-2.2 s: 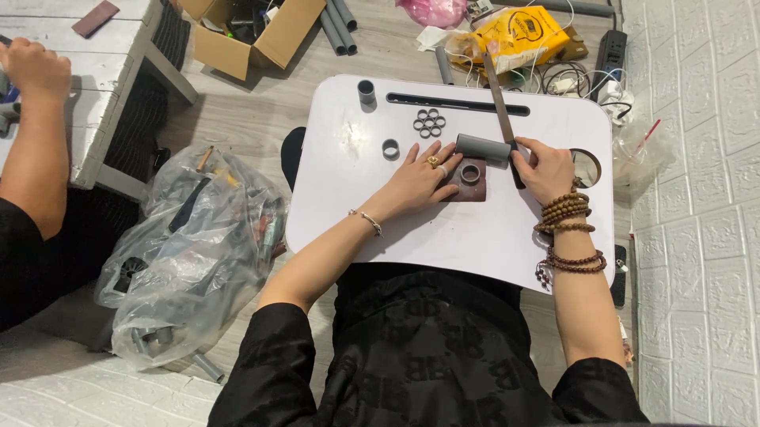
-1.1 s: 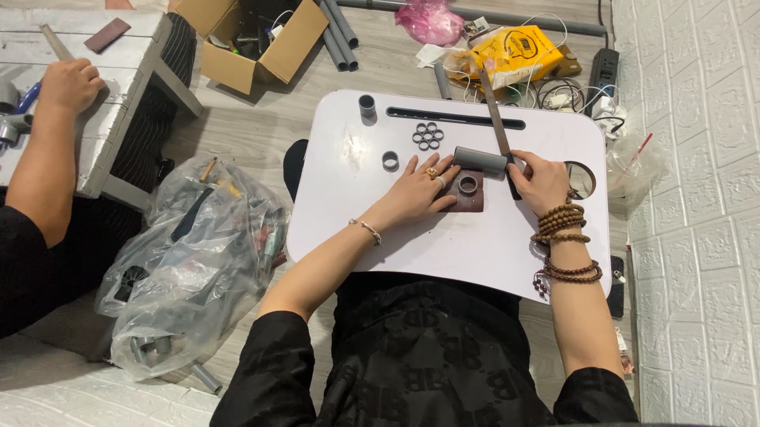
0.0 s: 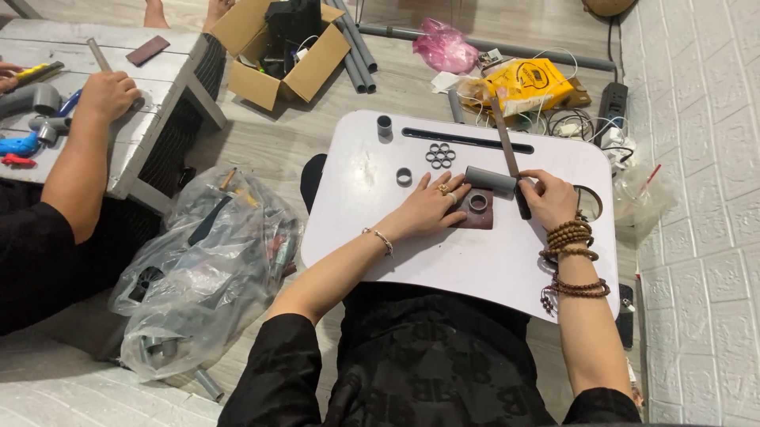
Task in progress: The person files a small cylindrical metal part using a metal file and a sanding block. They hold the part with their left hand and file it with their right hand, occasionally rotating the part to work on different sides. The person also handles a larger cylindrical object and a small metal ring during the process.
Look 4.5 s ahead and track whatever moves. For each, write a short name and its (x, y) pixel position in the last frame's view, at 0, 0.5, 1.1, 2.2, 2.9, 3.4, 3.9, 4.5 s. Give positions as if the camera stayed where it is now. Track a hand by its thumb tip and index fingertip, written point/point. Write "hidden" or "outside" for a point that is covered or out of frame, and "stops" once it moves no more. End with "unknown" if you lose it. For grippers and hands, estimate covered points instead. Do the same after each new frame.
left hand: (465, 216)/(468, 185) (464, 208)/(466, 182) (400, 121)/(405, 124) (378, 113)/(409, 104) (372, 93)/(414, 71) (376, 99)/(427, 77) (368, 83)/(434, 73) (377, 86)/(451, 74)

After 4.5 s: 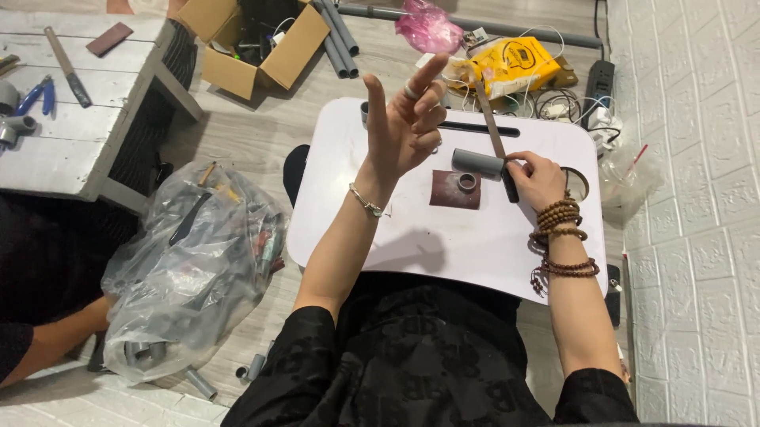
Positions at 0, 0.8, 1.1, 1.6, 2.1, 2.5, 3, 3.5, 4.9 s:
left hand: (363, 75)/(440, 60) (380, 69)/(438, 39) (376, 70)/(432, 39) (374, 70)/(432, 48) (448, 138)/(450, 124) (435, 193)/(436, 175) (437, 199)/(438, 175) (441, 198)/(445, 178) (443, 203)/(445, 182)
right hand: (512, 166)/(508, 161) (513, 164)/(511, 158) (514, 166)/(511, 161) (512, 171)/(509, 165) (514, 168)/(514, 154) (471, 184)/(475, 171) (458, 195)/(459, 179) (461, 198)/(465, 175) (451, 201)/(463, 188)

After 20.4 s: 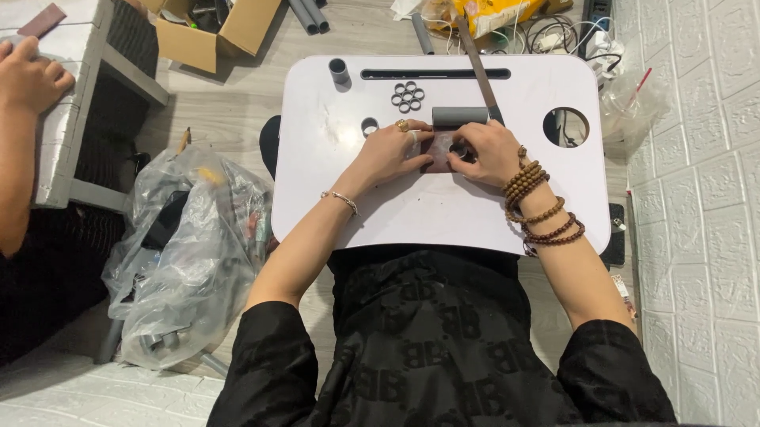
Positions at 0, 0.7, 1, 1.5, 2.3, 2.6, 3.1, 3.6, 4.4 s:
right hand: (448, 155)/(455, 141) (449, 152)/(454, 141) (451, 148)/(455, 141) (451, 145)/(458, 137) (455, 141)/(460, 138) (456, 141)/(459, 137) (458, 138)/(462, 137) (461, 134)/(465, 135) (464, 132)/(466, 136)

